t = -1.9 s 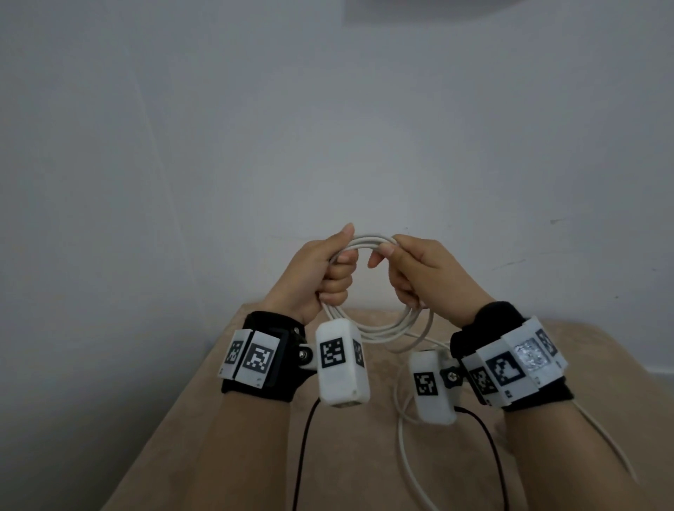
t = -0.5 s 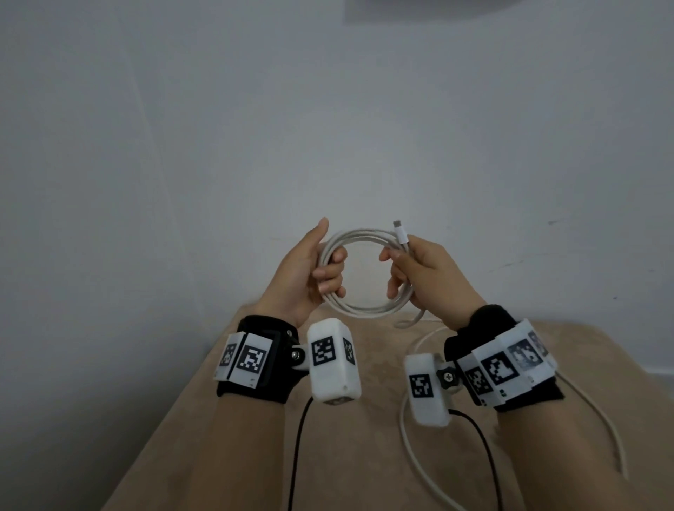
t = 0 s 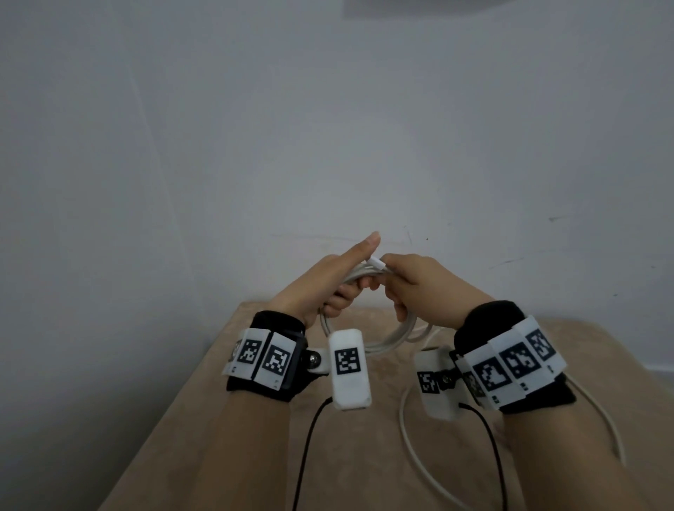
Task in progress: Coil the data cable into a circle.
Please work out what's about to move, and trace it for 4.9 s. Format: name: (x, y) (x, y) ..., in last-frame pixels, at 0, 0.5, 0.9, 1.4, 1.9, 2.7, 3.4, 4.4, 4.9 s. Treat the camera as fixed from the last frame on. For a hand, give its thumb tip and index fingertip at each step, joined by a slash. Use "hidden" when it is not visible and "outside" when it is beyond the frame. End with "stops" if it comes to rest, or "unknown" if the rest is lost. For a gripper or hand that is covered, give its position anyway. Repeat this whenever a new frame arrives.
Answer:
white data cable: (370, 306) (363, 287) (357, 262) (357, 254) (361, 254) (364, 286) (363, 286) (341, 252) (349, 249)
left hand: (385, 235)/(367, 286) (358, 219)/(340, 263) (318, 199)/(315, 244) (306, 194)/(315, 241) (312, 199)/(322, 241) (350, 233)/(361, 249) (361, 224)/(334, 256) (304, 195)/(297, 235) (307, 197)/(309, 236)
right hand: (381, 270)/(379, 290) (405, 224)/(390, 238) (400, 222)/(384, 236) (369, 247)/(373, 233) (384, 242)/(386, 244) (379, 262)/(387, 270) (372, 251)/(375, 260) (414, 226)/(410, 250) (399, 242)/(374, 241)

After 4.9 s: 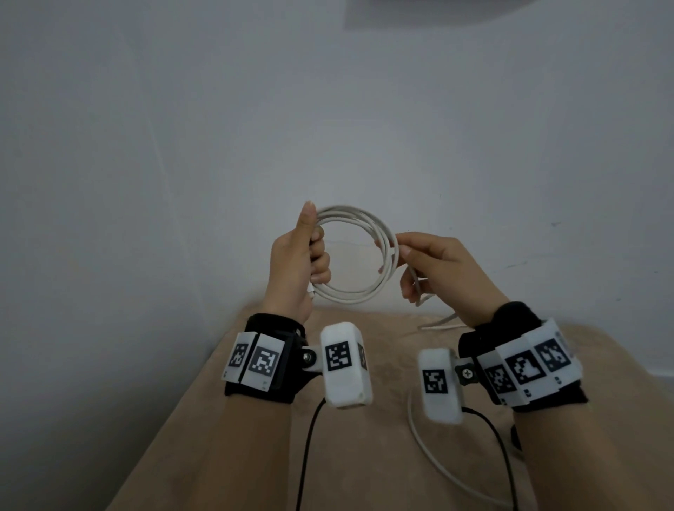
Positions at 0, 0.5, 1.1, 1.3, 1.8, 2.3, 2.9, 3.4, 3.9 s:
white data cable: (353, 254) (367, 250) (375, 252) (372, 258) (375, 257) (372, 302) (346, 265) (344, 257) (331, 253)
left hand: (311, 202)/(313, 241) (321, 198)/(324, 240) (327, 210)/(340, 243) (329, 213)/(344, 243) (334, 210)/(344, 247) (382, 248)/(363, 281) (328, 213)/(309, 248) (312, 206)/(301, 243) (294, 202)/(285, 240)
right hand: (403, 246)/(377, 246) (376, 251)/(376, 243) (397, 237)/(401, 249) (396, 240)/(400, 252) (399, 229)/(408, 256) (372, 265)/(384, 282) (411, 249)/(416, 267) (429, 222)/(412, 238) (448, 217)/(442, 241)

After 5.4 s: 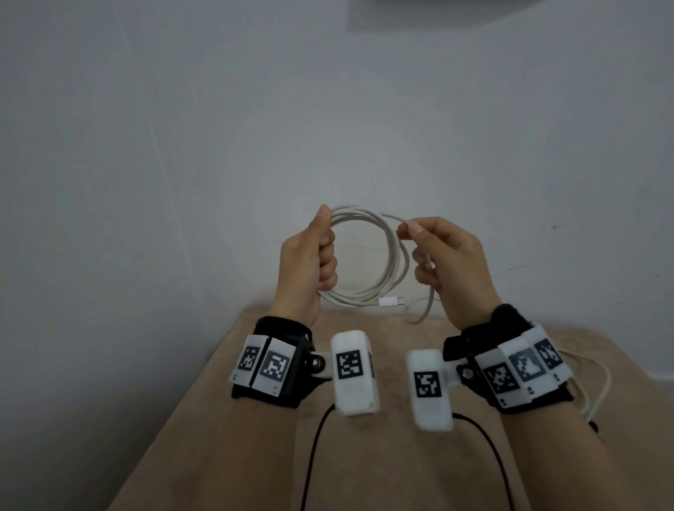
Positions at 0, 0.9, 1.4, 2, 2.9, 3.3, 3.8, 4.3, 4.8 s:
white data cable: (362, 257) (357, 241) (366, 277) (368, 304) (347, 260) (328, 255) (355, 253) (360, 257) (364, 299)
left hand: (326, 207)/(317, 245) (311, 205)/(320, 243) (334, 221)/(350, 255) (371, 241)/(349, 278) (302, 211)/(301, 248) (280, 214)/(286, 249) (304, 209)/(308, 245) (313, 216)/(316, 247) (342, 235)/(353, 282)
right hand: (412, 224)/(403, 233) (393, 236)/(390, 197) (398, 248)/(376, 225) (371, 272)/(360, 255) (429, 225)/(417, 245) (396, 252)/(380, 267) (375, 246)/(377, 229) (387, 243)/(382, 257) (383, 272)/(379, 288)

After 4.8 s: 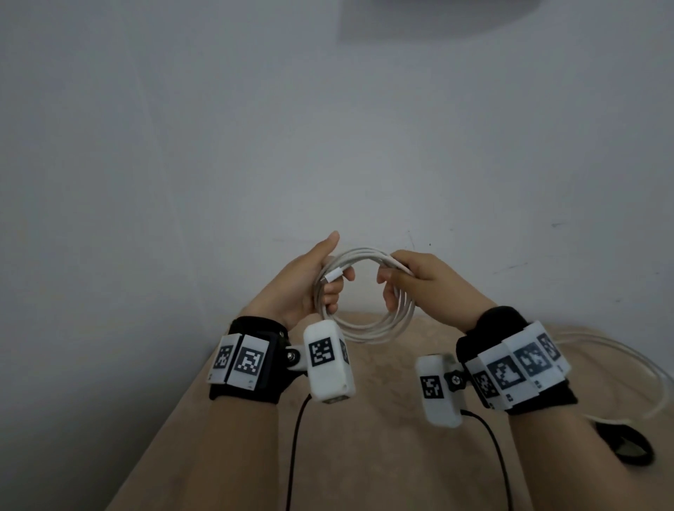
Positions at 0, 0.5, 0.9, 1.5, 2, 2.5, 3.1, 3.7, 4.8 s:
white data cable: (364, 295) (366, 310) (366, 311) (346, 266) (331, 241) (355, 247) (367, 259) (371, 293) (342, 257)
left hand: (342, 231)/(353, 279) (377, 270)/(368, 291) (370, 255)/(362, 290) (309, 212)/(308, 248) (278, 206)/(287, 239) (302, 205)/(309, 240) (324, 225)/(330, 253) (383, 282)/(371, 277) (305, 210)/(302, 250)
right hand: (383, 269)/(379, 284) (380, 280)/(378, 295) (374, 282)/(374, 299) (416, 231)/(405, 246) (418, 239)/(396, 249) (379, 238)/(376, 228) (392, 241)/(396, 260) (383, 264)/(397, 281) (433, 219)/(425, 244)

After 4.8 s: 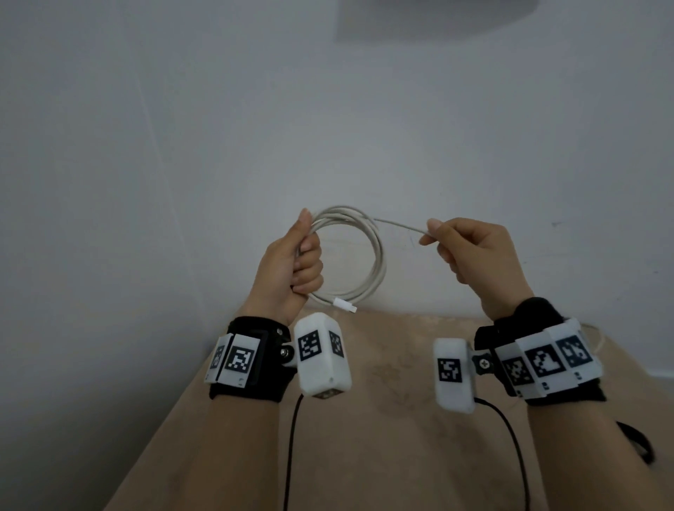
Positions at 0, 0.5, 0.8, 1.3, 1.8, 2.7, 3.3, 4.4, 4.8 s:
white data cable: (341, 256) (340, 241) (354, 241) (365, 238) (365, 254) (371, 310) (352, 259) (358, 254) (353, 306)
left hand: (304, 208)/(301, 249) (290, 206)/(298, 243) (305, 204)/(311, 243) (314, 205)/(324, 242) (326, 210)/(336, 245) (382, 251)/(354, 283) (318, 206)/(312, 247) (317, 210)/(321, 251) (340, 227)/(348, 288)
right hand: (433, 217)/(424, 243) (416, 247)/(397, 238) (393, 227)/(388, 220) (393, 231)/(393, 245) (394, 239)/(392, 250) (376, 278)/(378, 290) (437, 215)/(431, 240) (384, 244)/(409, 266) (369, 286)/(398, 297)

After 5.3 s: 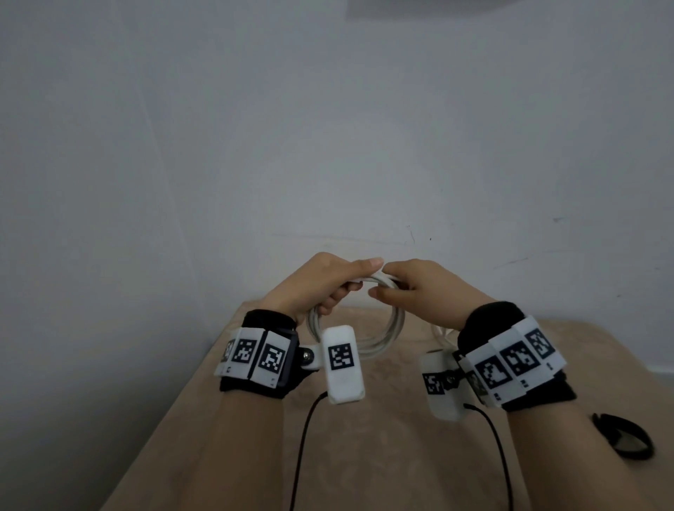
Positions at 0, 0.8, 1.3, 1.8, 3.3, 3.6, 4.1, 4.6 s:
white data cable: (357, 313) (350, 241) (361, 237) (368, 240) (337, 254) (344, 248) (354, 247) (373, 246)
left hand: (384, 259)/(352, 289) (298, 194)/(304, 236) (303, 195)/(318, 235) (309, 199)/(337, 234) (305, 207)/(310, 233) (307, 204)/(315, 229) (315, 204)/(323, 231) (330, 213)/(343, 237)
right hand: (369, 290)/(391, 299) (428, 212)/(409, 223) (410, 216)/(377, 236) (388, 232)/(388, 250) (420, 225)/(405, 238) (407, 250)/(392, 261) (397, 223)/(384, 250) (395, 235)/(395, 243)

